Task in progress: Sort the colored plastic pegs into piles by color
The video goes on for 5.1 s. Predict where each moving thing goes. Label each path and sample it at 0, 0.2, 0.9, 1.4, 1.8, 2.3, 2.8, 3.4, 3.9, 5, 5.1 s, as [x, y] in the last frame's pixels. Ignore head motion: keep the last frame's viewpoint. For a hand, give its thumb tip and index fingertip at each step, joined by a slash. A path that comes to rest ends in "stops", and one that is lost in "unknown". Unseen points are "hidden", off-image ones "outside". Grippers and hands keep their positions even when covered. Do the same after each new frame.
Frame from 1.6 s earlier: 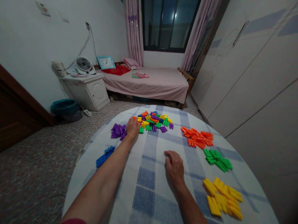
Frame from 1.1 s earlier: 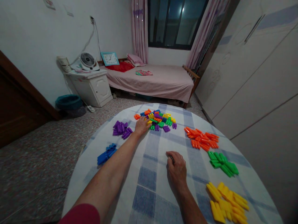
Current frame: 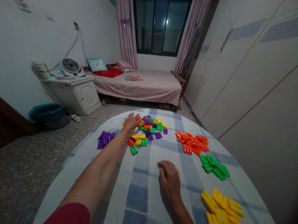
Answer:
blue peg block: [147, 117] [147, 117] [147, 122] [148, 125] [132, 121] [130, 129] [114, 127] [123, 128] [93, 157] [97, 156] [97, 156]
right hand: [163, 169]/[158, 166] [163, 169]/[158, 166] [163, 170]/[158, 166] [162, 169]/[158, 166] [163, 169]/[158, 166] [162, 169]/[158, 166] [162, 168]/[158, 165] [162, 168]/[158, 165] [162, 169]/[158, 165] [160, 159]/[158, 152] [161, 151]/[161, 142]

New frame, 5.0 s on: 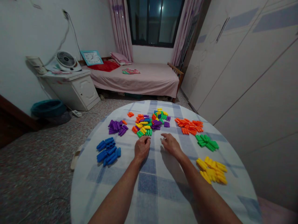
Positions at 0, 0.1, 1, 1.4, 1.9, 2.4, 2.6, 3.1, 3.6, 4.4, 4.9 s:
purple three-peg block: [167, 124] [167, 124] [163, 134] [167, 151] stops
bunch of purple pegs: [156, 125] [156, 125] [156, 125] [155, 123] [157, 131] [165, 137] stops
yellow peg block: [143, 130] [143, 130] [143, 130] [143, 130] [143, 130] [144, 130] [145, 131] [145, 133] [163, 140] [194, 152] [197, 156]
left hand: [149, 139]/[151, 138] [149, 139]/[151, 138] [149, 139]/[151, 139] [149, 139]/[151, 138] [149, 139]/[151, 138] [141, 134]/[143, 133] [139, 134]/[139, 131] [140, 135]/[140, 132] [141, 134]/[141, 132] [142, 136]/[142, 132] [162, 147]/[163, 141]
right hand: [163, 140]/[162, 135] [164, 134]/[163, 127] [162, 135]/[160, 133] [155, 124]/[154, 119] [155, 131]/[155, 128] [144, 132]/[143, 126] [141, 132]/[142, 128] [148, 134]/[144, 131] [148, 131]/[146, 130] [194, 155]/[191, 151] [180, 147]/[177, 142]

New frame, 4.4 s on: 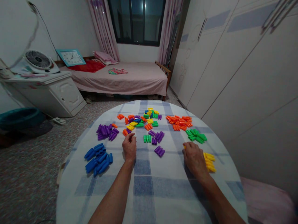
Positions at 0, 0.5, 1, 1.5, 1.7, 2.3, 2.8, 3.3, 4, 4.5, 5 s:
purple three-peg block: [160, 151] [160, 151] [160, 148] [154, 142] [143, 141] [119, 139] [100, 137] hidden hidden hidden hidden
single orange peg: [115, 125] [115, 125] [115, 125] [115, 125] [115, 125] [115, 125] [115, 125] [119, 119] [125, 112] hidden hidden
left hand: [134, 137]/[134, 134] [154, 146]/[155, 140] [162, 148]/[160, 138] [155, 149]/[154, 143] [142, 142]/[143, 138] [96, 126]/[97, 128] [97, 124]/[100, 128] [117, 125]/[117, 121] [126, 115]/[125, 109] [130, 118]/[131, 117] [131, 130]/[133, 122]
right hand: [186, 150]/[182, 146] [172, 144]/[169, 139] [170, 144]/[166, 141] [169, 144]/[166, 142] stops

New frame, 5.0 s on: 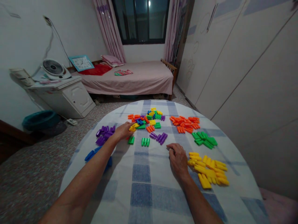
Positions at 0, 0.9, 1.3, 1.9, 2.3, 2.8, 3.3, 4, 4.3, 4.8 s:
bunch of purple pegs: [159, 138] [159, 138] [159, 138] [159, 138] [159, 138] [159, 138] [163, 136] [133, 121] [116, 126] [116, 127]
bunch of yellow pegs: [134, 128] [141, 128] [168, 158] [168, 162] [179, 164] [194, 166] stops
left hand: [132, 132]/[135, 124] [142, 132]/[144, 127] [169, 167]/[171, 157] [135, 153]/[138, 151] [135, 153]/[138, 151] [137, 152]/[139, 148] [165, 140]/[162, 135] [135, 124]/[133, 120] [120, 127]/[119, 125] [123, 134]/[126, 131]
right hand: [171, 150]/[167, 148] [171, 150]/[167, 146] [174, 153]/[169, 147] [170, 161]/[166, 158] [184, 168]/[180, 161] [167, 158]/[165, 150] [175, 154]/[171, 152] [172, 155]/[168, 153] stops

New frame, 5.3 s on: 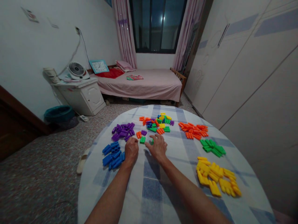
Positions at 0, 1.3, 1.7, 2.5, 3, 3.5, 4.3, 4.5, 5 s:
green three-peg block: [153, 142] [165, 142] [211, 139] [208, 141] hidden hidden hidden hidden hidden
purple two-peg block: [144, 133] [144, 133] [144, 133] [144, 133] [145, 131] [132, 132] hidden hidden hidden
left hand: [135, 142]/[138, 142] [136, 142]/[139, 142] [136, 142]/[139, 143] [139, 141]/[142, 137] [146, 133]/[146, 132] [131, 132]/[130, 129] [145, 142]/[142, 134] [146, 140]/[146, 136] [138, 137]/[138, 133]
right hand: [147, 142]/[150, 137] [164, 141]/[165, 140] [207, 137]/[211, 137] [203, 140]/[203, 136] [168, 158]/[163, 157] [168, 158]/[163, 158] [158, 137]/[157, 129] [157, 137]/[157, 132] [141, 136]/[143, 131]

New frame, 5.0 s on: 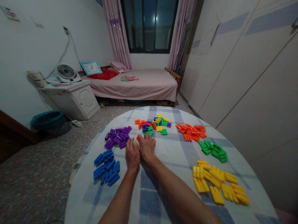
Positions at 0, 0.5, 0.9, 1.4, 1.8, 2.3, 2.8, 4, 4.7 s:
orange two-peg block: [139, 138] [148, 143] [177, 125] hidden hidden hidden hidden hidden hidden
yellow peg block: [159, 129] [159, 129] [159, 129] [159, 129] [159, 129] [153, 132] [157, 133] [141, 145] [141, 144]
green peg block: [164, 132] [164, 132] [164, 132] [164, 132] hidden hidden hidden [145, 134] [167, 138]
left hand: [134, 143]/[134, 138] [136, 145]/[134, 139] [136, 145]/[136, 140] [137, 146]/[138, 141] stops
right hand: [137, 142]/[139, 136] [148, 144]/[148, 142] [176, 125]/[177, 123] [184, 129]/[185, 125] [160, 136]/[159, 129] [153, 137]/[154, 131] [157, 135]/[159, 130] [143, 137]/[148, 133] [169, 142]/[167, 137]

